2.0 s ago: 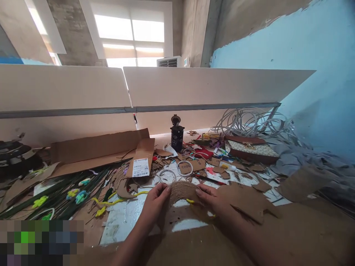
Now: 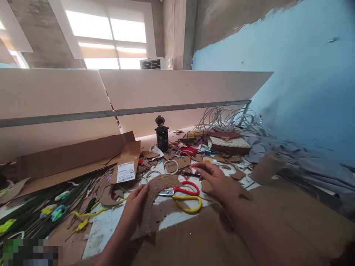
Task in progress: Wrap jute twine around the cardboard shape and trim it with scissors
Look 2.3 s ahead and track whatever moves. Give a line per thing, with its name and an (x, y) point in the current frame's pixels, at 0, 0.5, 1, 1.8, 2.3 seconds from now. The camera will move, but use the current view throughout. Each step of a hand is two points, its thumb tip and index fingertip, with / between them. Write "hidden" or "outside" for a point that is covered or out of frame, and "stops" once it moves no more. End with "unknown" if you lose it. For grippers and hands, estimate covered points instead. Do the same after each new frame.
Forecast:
crescent-shaped cardboard piece: (156, 189) (163, 205) (162, 215) (162, 217) (155, 223)
flat cardboard offcut: (230, 190) (226, 188) (229, 160) (221, 169) (221, 169)
scissors with red and yellow handles: (179, 194) (179, 194) (179, 194) (176, 195) (193, 205)
left hand: (151, 184)/(153, 187) (160, 194)/(161, 198) (155, 205)/(155, 210) (150, 209)/(151, 204) (113, 228)/(120, 220)
right hand: (197, 168)/(193, 167) (230, 204)/(225, 184) (243, 164)/(234, 161) (193, 201)/(183, 192) (211, 209)/(205, 201)

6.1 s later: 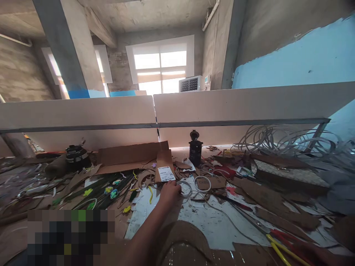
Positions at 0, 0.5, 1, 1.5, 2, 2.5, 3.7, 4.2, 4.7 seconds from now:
thin white tape roll: (184, 189) (169, 204) (159, 195) (162, 203) (152, 207) (164, 219) (190, 250) (193, 252) (197, 243)
short piece of jute twine: (214, 208) (201, 210) (186, 207) (183, 203) (203, 217) (221, 239) hidden hidden hidden
left hand: (178, 193)/(181, 193) (167, 190)/(168, 189) (163, 187)/(164, 187) (164, 191)/(166, 190) (155, 193)/(156, 193) (167, 210)/(165, 204) (184, 239)/(183, 241) (159, 262)/(159, 263) unknown

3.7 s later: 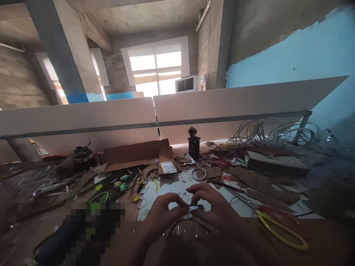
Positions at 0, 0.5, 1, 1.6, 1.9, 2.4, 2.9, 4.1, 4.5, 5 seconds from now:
thin white tape roll: (192, 209) (194, 210) (197, 206) (197, 207) (197, 206) (198, 205) (194, 211) (195, 216) (197, 212) (196, 210)
left hand: (187, 208)/(187, 210) (169, 222)/(169, 225) unknown
right hand: (195, 210)/(194, 208) (197, 205)/(199, 204) (201, 199)/(204, 199) (201, 201)/(205, 200) (202, 201)/(205, 200) (202, 199)/(205, 199) (197, 204)/(201, 203) (197, 210)/(198, 209) (200, 205)/(203, 204) (200, 203)/(203, 202)

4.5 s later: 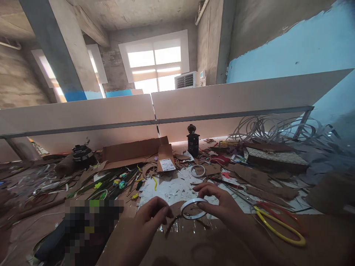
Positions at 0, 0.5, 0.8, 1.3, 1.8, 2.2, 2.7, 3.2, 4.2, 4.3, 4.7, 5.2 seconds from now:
thin white tape roll: (194, 209) (194, 208) (192, 208) (192, 206) (189, 209) (183, 205) (180, 208) (174, 206) (167, 200) (166, 199) (169, 199) (154, 193)
left hand: (169, 209)/(172, 218) (170, 218)/(172, 216) (179, 213)/(179, 216) (174, 211)/(177, 215) (185, 205)/(186, 211) (178, 206)/(177, 212) (175, 208)/(174, 215) (171, 206)/(170, 214) (164, 207)/(165, 211) (165, 208)/(166, 210) (171, 211)/(172, 215) (153, 201)/(154, 205)
right hand: (198, 202)/(200, 202) (197, 200)/(201, 199) (195, 201)/(198, 200) (195, 200)/(199, 199) (192, 205)/(193, 204) (197, 207)/(193, 196) (195, 207)/(196, 204) (200, 201)/(200, 200) (199, 204)/(198, 202) (197, 206)/(195, 202) (190, 204)/(189, 201) (200, 204)/(201, 205)

